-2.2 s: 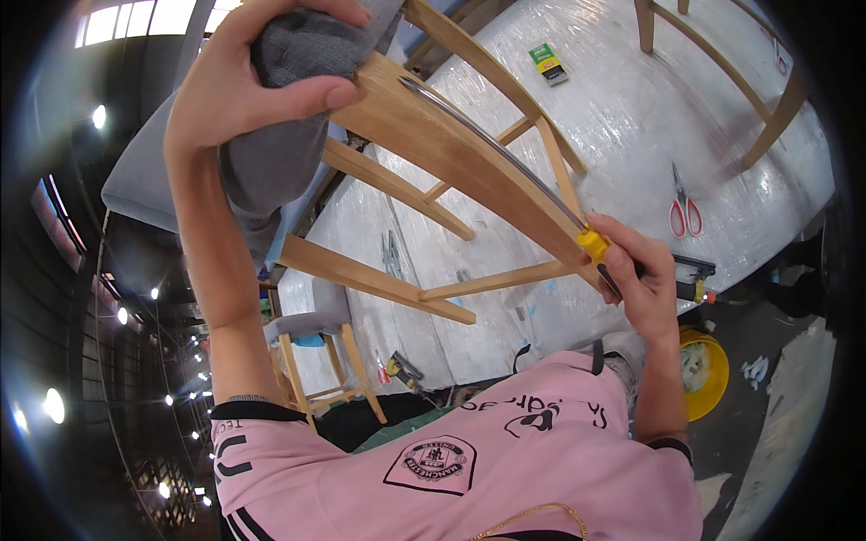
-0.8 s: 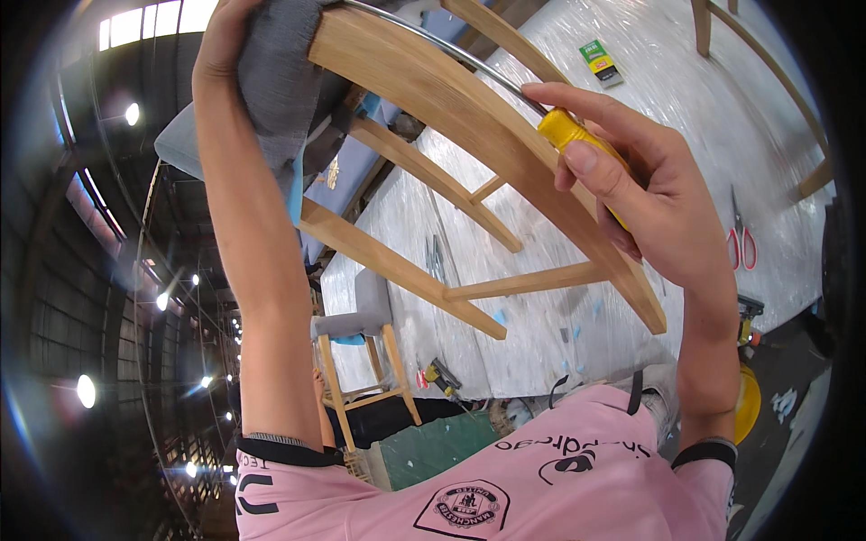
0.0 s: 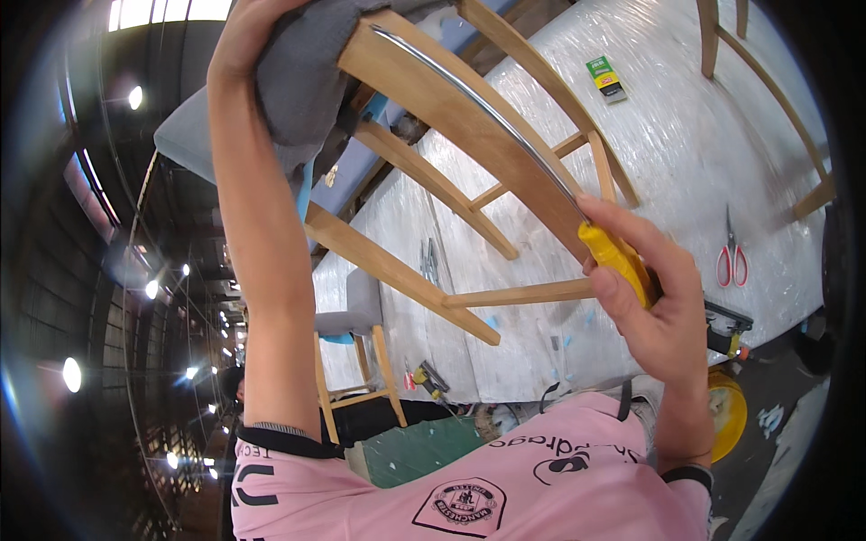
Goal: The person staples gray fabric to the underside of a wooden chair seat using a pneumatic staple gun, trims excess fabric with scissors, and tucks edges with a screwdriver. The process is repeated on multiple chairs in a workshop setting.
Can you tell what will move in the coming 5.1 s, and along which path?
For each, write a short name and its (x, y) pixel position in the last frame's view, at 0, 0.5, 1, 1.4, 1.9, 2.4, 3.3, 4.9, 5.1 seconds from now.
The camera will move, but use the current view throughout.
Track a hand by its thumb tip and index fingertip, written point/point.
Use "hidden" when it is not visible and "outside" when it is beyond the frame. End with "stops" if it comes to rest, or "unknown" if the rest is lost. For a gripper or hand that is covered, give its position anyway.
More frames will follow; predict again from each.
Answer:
long screwdriver with yellow and black handle: (552, 176) (537, 161) (576, 153) (571, 136) (570, 137) (568, 128) (571, 132) (562, 141) (565, 149)
left hand: outside (366, 3)/outside (341, 56)/outside (346, 35)/outside (347, 35)/outside (345, 43)/outside (353, 58)/outside (362, 53)/outside (369, 69)/outside
right hand: (595, 268)/(577, 207) (597, 244)/(580, 201) (625, 233)/(615, 196) (614, 220)/(603, 181) (612, 226)/(601, 186) (612, 215)/(599, 177) (613, 220)/(600, 183) (600, 229)/(591, 192) (600, 234)/(591, 197)

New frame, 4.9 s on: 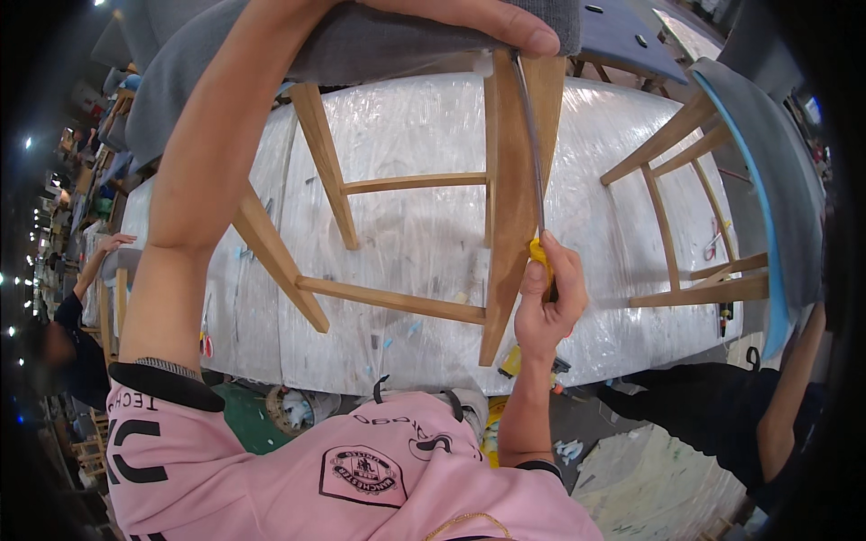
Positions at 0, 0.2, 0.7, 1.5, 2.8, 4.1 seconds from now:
long screwdriver with yellow and black handle: (539, 187) (538, 192) (551, 254) (566, 246) (615, 301) (655, 209)
left hand: (552, 46)/outside (547, 61)/outside (539, 129)/(603, 8) (534, 153)/(631, 39) (508, 135)/outside (517, 117)/outside
right hand: (531, 261)/(542, 233) (530, 264)/(541, 237) (548, 326)/(560, 301) (565, 304)/(578, 278) (573, 355)/(594, 323) (670, 253)/(678, 227)

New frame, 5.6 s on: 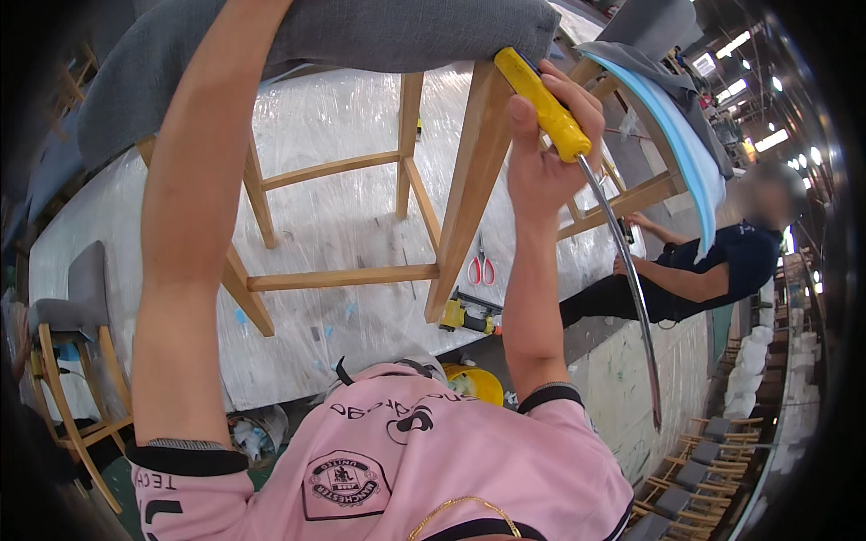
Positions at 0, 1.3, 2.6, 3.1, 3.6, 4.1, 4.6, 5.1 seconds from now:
long screwdriver with yellow and black handle: (604, 203) (558, 169) (522, 134) (508, 152) (492, 146) (509, 162) (536, 162) (544, 160)
left hand: outside (515, 15)/outside (496, 15)/outside (492, 24)/outside (497, 32)/outside (518, 71)/(509, 15) (504, 94)/(499, 25) (506, 92)/(499, 24)
right hand: (522, 115)/(566, 97) (561, 240)/(578, 215) (519, 186)/(538, 173) (509, 212)/(526, 195) (520, 191)/(487, 194) (537, 215)/(523, 196) (567, 199)/(562, 173) (576, 193)/(575, 165)

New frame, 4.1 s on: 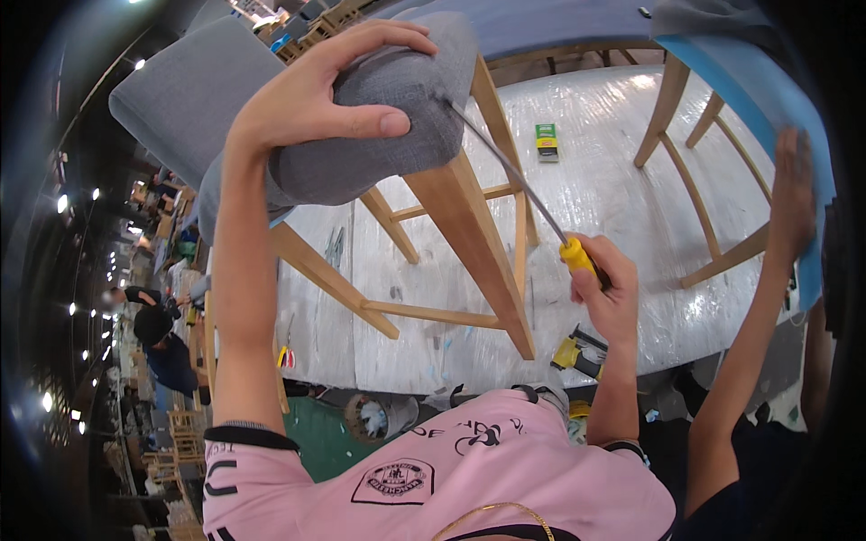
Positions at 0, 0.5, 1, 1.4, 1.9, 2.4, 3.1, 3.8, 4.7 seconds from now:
long screwdriver with yellow and black handle: (539, 203) (566, 200) (572, 196) (583, 198) (584, 193) (584, 189) (584, 193) (591, 196) (456, 246)
left hand: (394, 135)/(425, 52) (375, 171)/(415, 71) (372, 171)/(413, 72) (374, 166)/(414, 67) (373, 163)/(414, 65) (369, 158)/(412, 64) (378, 173)/(424, 78) (379, 169)/(421, 79) (383, 156)/(422, 79)
right hand: (569, 268)/(567, 241) (616, 246)/(612, 209) (628, 238)/(624, 198) (637, 243)/(635, 201) (639, 240)/(640, 196) (638, 234)/(639, 189) (635, 236)/(635, 194) (644, 243)/(644, 199) (469, 323)/(469, 294)

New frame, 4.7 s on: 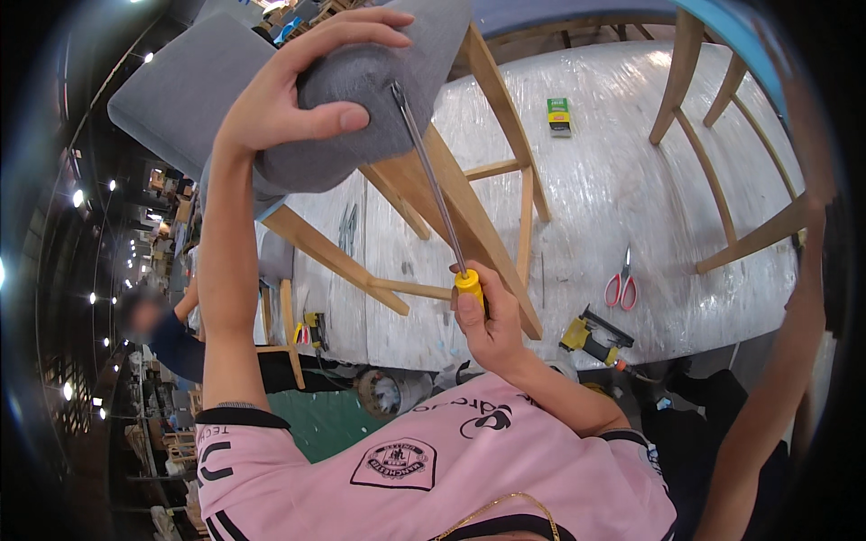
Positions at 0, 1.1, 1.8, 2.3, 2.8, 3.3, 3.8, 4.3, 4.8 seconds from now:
long screwdriver with yellow and black handle: (447, 220) (522, 174) (587, 272) (509, 156) (508, 161) (495, 161) (493, 154) (493, 168) (524, 202)
left hand: (351, 134)/(391, 56) (353, 114)/(394, 51) (393, 50)/(407, 14) (397, 52)/(417, 12) (398, 56)/(419, 13) (394, 58)/(413, 14) (403, 61)/(420, 13) (401, 75)/(416, 15) (396, 105)/(412, 42)
right hand: (458, 300)/(461, 270) (534, 235)/(479, 240) (558, 312)/(565, 282) (525, 209)/(522, 174) (525, 214)/(519, 177) (510, 216)/(503, 179) (503, 210)/(500, 174) (500, 222)/(501, 185) (533, 264)/(533, 227)

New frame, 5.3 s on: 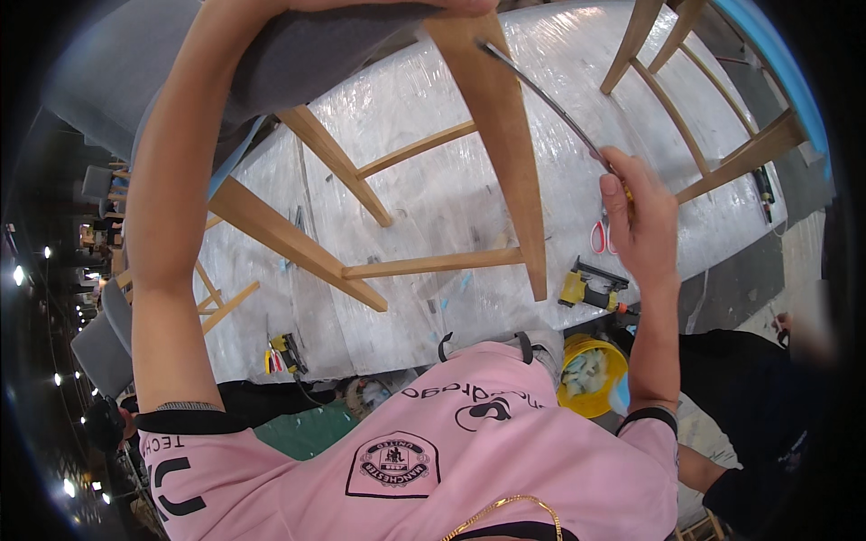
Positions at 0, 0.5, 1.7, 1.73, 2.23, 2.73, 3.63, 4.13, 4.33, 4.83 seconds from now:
long screwdriver with yellow and black handle: (583, 138) (597, 96) (595, 128) (599, 148) (552, 181) (550, 208) (559, 122) (543, 87) (553, 95) (554, 101)
left hand: outside (504, 25)/outside (522, 84)/outside (522, 93)/outside (489, 97)/(511, 14) (508, 137)/(572, 5) outside outside (453, 20)/outside outside
right hand: (602, 173)/(603, 155) (617, 122)/(629, 130) (626, 165)/(622, 181) (631, 179)/(620, 193) (577, 227)/(551, 165) (570, 251)/(544, 193) (577, 168)/(569, 123) (560, 131)/(545, 88) (570, 137)/(556, 87) (582, 152)/(567, 103)

